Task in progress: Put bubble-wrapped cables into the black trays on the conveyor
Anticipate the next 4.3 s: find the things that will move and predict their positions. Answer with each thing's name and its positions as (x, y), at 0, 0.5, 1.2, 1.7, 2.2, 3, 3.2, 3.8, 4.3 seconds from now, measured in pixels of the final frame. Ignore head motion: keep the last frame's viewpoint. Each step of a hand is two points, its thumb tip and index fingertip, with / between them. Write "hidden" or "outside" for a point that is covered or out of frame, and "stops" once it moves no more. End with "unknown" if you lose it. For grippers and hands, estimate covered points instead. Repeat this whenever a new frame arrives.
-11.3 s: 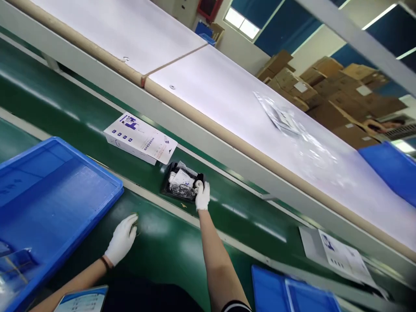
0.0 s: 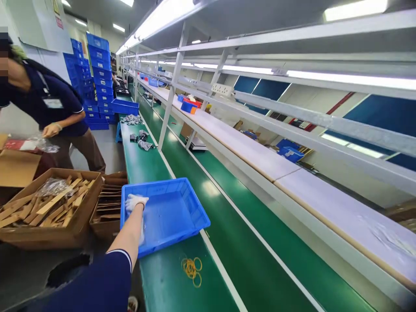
stack of bagged leaflets: (135, 211) (140, 205) (185, 220) (166, 275) (170, 303) (151, 309) (146, 311) (116, 302) (119, 307)
yellow rubber band: hidden hidden hidden (170, 253) (172, 285) (203, 309) (212, 298) (188, 261) (187, 262)
left hand: (150, 200)/(140, 196) (149, 212)/(147, 194) (171, 210)/(185, 209) (164, 260)/(175, 259) unknown

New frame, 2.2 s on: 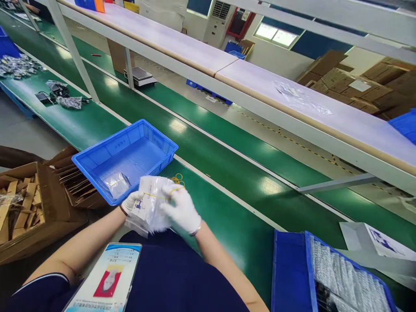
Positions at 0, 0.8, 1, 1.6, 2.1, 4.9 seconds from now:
stack of bagged leaflets: (151, 205) (143, 218) (141, 221) (116, 233) (117, 234) (239, 210)
yellow rubber band: (155, 197) (184, 194) (193, 188) (173, 181) (173, 182) hidden
right hand: (163, 201)/(162, 188) (184, 192)/(190, 198) (191, 181)/(186, 181) (175, 181)/(173, 179) (175, 184)/(175, 180) outside

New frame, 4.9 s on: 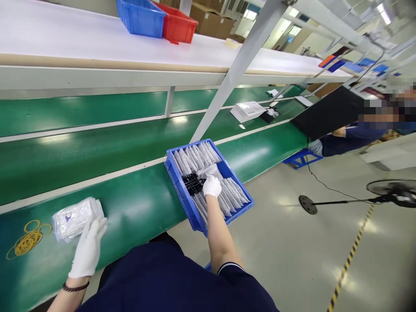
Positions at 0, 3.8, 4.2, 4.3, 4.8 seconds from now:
bunch of bubble-wrapped cables: (207, 175) (119, 207) stops
left hand: (95, 220)/(94, 212) (125, 206)/(111, 204) (125, 208)/(108, 201) stops
right hand: (209, 178)/(208, 177) (126, 204)/(121, 208) (151, 190)/(151, 187) (199, 170)/(203, 174) unknown

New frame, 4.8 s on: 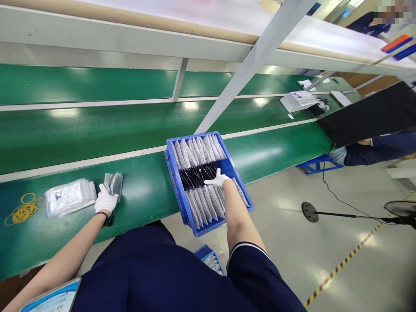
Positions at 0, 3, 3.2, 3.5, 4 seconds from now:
bunch of bubble-wrapped cables: (112, 191) (99, 192) (91, 193) stops
bunch of bubble-wrapped cables: hidden (132, 185) (123, 187) stops
left hand: (118, 193)/(101, 185) (130, 193)/(122, 180) (147, 187)/(152, 180) (147, 189)/(149, 185) (146, 188)/(149, 183)

